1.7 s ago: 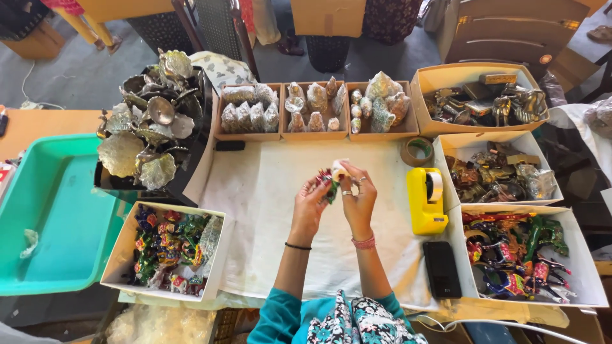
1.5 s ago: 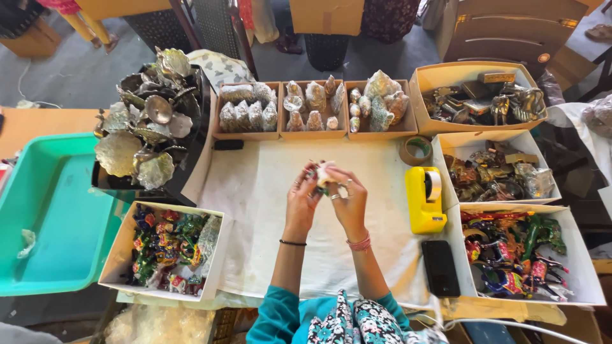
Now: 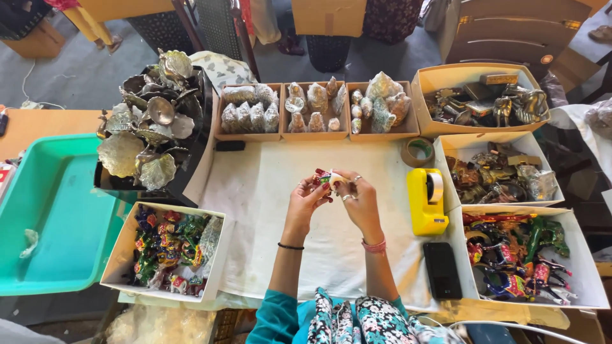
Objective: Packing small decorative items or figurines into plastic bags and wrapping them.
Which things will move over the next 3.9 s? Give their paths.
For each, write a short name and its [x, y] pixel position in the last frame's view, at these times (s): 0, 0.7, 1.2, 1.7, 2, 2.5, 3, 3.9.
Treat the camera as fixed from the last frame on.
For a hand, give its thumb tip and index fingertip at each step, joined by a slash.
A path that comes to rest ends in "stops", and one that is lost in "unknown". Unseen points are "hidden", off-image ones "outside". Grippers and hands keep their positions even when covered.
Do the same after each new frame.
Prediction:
small green and red painted figurine: [324, 180] [324, 185] [328, 182] [326, 179] [325, 173] [321, 175] [323, 170] [317, 170]
small white wiping cloth: [338, 180] [340, 178] [354, 174] [344, 174] [335, 176] [339, 176] [334, 181] [337, 177]
right hand: [337, 183]/[336, 171] [340, 182]/[342, 174] [358, 178]/[361, 170] [344, 177]/[346, 171] [336, 184]/[336, 174] [334, 180]/[337, 171] [329, 188]/[328, 179] [332, 183]/[334, 174]

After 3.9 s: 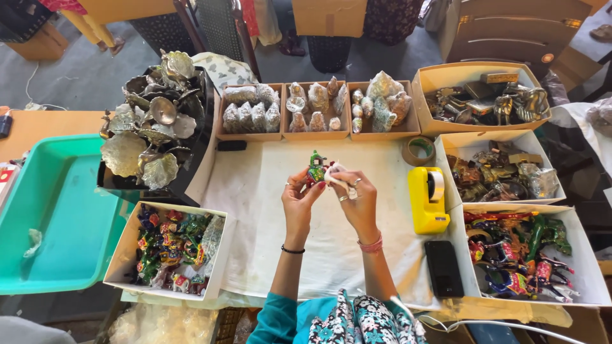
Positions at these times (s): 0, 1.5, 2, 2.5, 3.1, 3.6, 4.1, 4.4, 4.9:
small green and red painted figurine: [318, 169] [315, 168] [320, 171] [326, 173] [316, 173] [321, 180] [318, 194] [317, 196] [319, 202]
small white wiping cloth: [338, 176] [335, 175] [335, 174] [344, 180] [334, 183] [343, 181] [327, 179] [324, 182] [328, 184]
left hand: [321, 184]/[312, 170] [311, 180]/[307, 169] [318, 183]/[312, 167] [322, 184]/[316, 167] [306, 180]/[303, 166] [308, 180]/[311, 173] [309, 182]/[321, 183] [302, 177]/[316, 196] [311, 177]/[319, 189]
right hand: [332, 183]/[334, 174] [334, 179]/[335, 175] [335, 182]/[336, 174] [342, 180]/[342, 170] [334, 187]/[333, 180] [344, 183]/[344, 176] [330, 186]/[329, 177] [325, 186]/[319, 174] [324, 192]/[319, 181]

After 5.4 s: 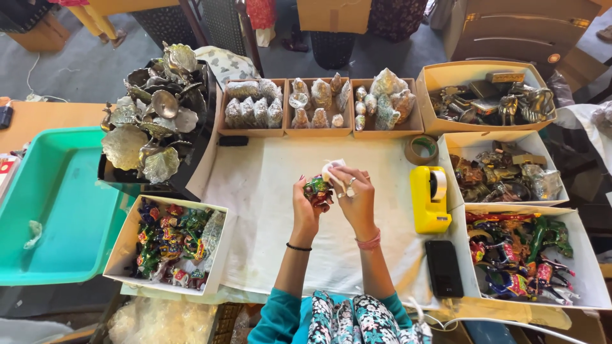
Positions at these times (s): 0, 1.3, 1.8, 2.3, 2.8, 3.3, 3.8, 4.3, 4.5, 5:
small green and red painted figurine: [318, 188] [319, 171] [318, 170] [320, 172] [339, 176] [323, 172] [328, 175] [324, 174] [323, 174] [325, 168]
small white wiping cloth: [335, 174] [336, 174] [337, 180] [339, 178] [357, 172] [344, 170] [345, 169] [338, 168] [341, 168] [337, 172]
left hand: [302, 178]/[322, 180] [304, 156]/[320, 159] [297, 159]/[318, 159] [303, 163]/[323, 163] [337, 180]/[340, 168] [322, 174]/[325, 163] [332, 181]/[330, 166] [328, 179]/[327, 162] [332, 183]/[325, 163] [326, 185]/[321, 158]
right hand: [332, 180]/[331, 168] [332, 181]/[332, 173] [329, 187]/[330, 178] [331, 183]/[337, 169] [357, 169]/[357, 165] [345, 182]/[339, 165] [347, 175]/[354, 175] [342, 180]/[345, 176] [344, 181]/[350, 171] [331, 177]/[337, 168]

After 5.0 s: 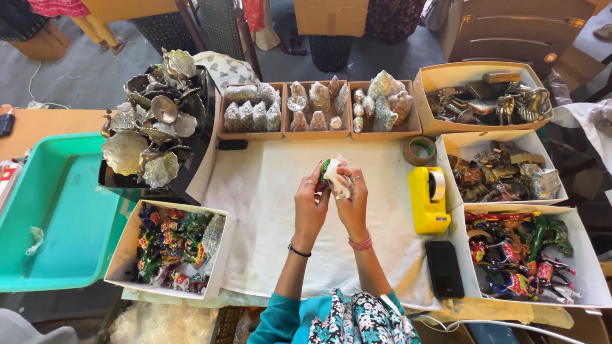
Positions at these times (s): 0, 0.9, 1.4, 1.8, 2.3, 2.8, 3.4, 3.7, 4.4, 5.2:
small green and red painted figurine: [325, 171] [322, 178] [312, 188] [311, 187] [320, 180] [325, 181] [330, 180] [328, 174] [328, 174] [318, 174]
small white wiping cloth: [338, 175] [351, 178] [336, 185] [327, 182] [339, 190] [345, 189] [352, 186] [344, 188] [345, 186] [347, 173]
left hand: [327, 187]/[322, 160] [325, 191]/[321, 173] [325, 183]/[322, 183] [317, 185]/[322, 185] [325, 192]/[321, 170] [324, 196]/[321, 168] [326, 194]/[323, 166] [330, 194]/[319, 163] [327, 184]/[322, 160] [319, 182]/[314, 168]
right hand: [331, 179]/[337, 171] [357, 171]/[362, 169] [337, 187]/[342, 170] [335, 185]/[333, 178] [333, 184]/[335, 179] [335, 184]/[336, 180] [339, 180]/[349, 178] [347, 182]/[353, 174] [341, 177]/[348, 173] [350, 180]/[347, 163]

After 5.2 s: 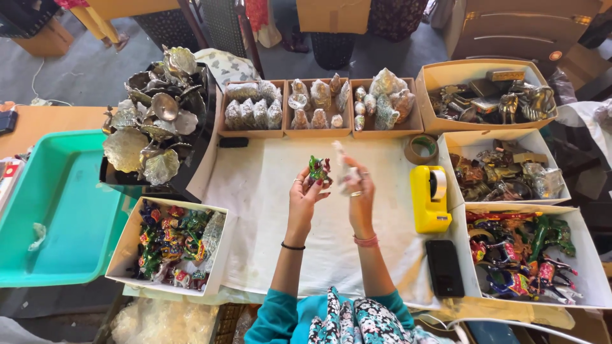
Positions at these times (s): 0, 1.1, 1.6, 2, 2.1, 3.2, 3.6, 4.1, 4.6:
small green and red painted figurine: [318, 171] [303, 174] [303, 179] [309, 177] [304, 174] [327, 175] [330, 178] [333, 191] [328, 182]
small white wiping cloth: [347, 170] [336, 164] [315, 161] [326, 176] [325, 189] [344, 176] [351, 173] [346, 176] [389, 189]
left hand: [319, 179]/[314, 165] [297, 177]/[304, 172] [308, 183]/[313, 174] [316, 182]/[315, 175] [312, 180]/[309, 173] [325, 185]/[323, 171] [332, 187]/[328, 171] [341, 199]/[335, 179] [326, 192]/[320, 178]
right hand: [350, 176]/[347, 160] [340, 179]/[336, 164] [318, 193]/[320, 157] [332, 194]/[331, 164] [330, 196]/[321, 178] [342, 174]/[347, 170] [348, 173]/[357, 169] [346, 173]/[348, 168] [395, 193]/[398, 185]

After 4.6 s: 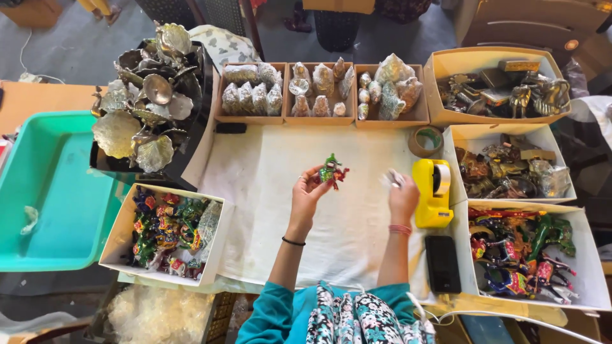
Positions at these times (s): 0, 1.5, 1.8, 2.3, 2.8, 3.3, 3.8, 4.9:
small green and red painted figurine: [332, 171] [342, 181] stops
small white wiping cloth: [392, 179] [413, 208] stops
clear plastic bag: [208, 222] [188, 231] [179, 223] [263, 180] [311, 167] [320, 181] [316, 178] [306, 206]
left hand: [329, 181]/[324, 166] [196, 238]/[195, 238] [187, 231]/[188, 235] [277, 190]/[270, 186] [301, 171]/[305, 176] [321, 189]/[319, 184] [307, 179]/[315, 190] [313, 219]/[311, 199]
right hand: [398, 183]/[401, 176] [338, 188]/[348, 178] [341, 181]/[344, 176] [302, 189]/[288, 186] [332, 188]/[337, 189] [340, 188]/[340, 194] [343, 191]/[337, 197] [327, 219]/[328, 212]

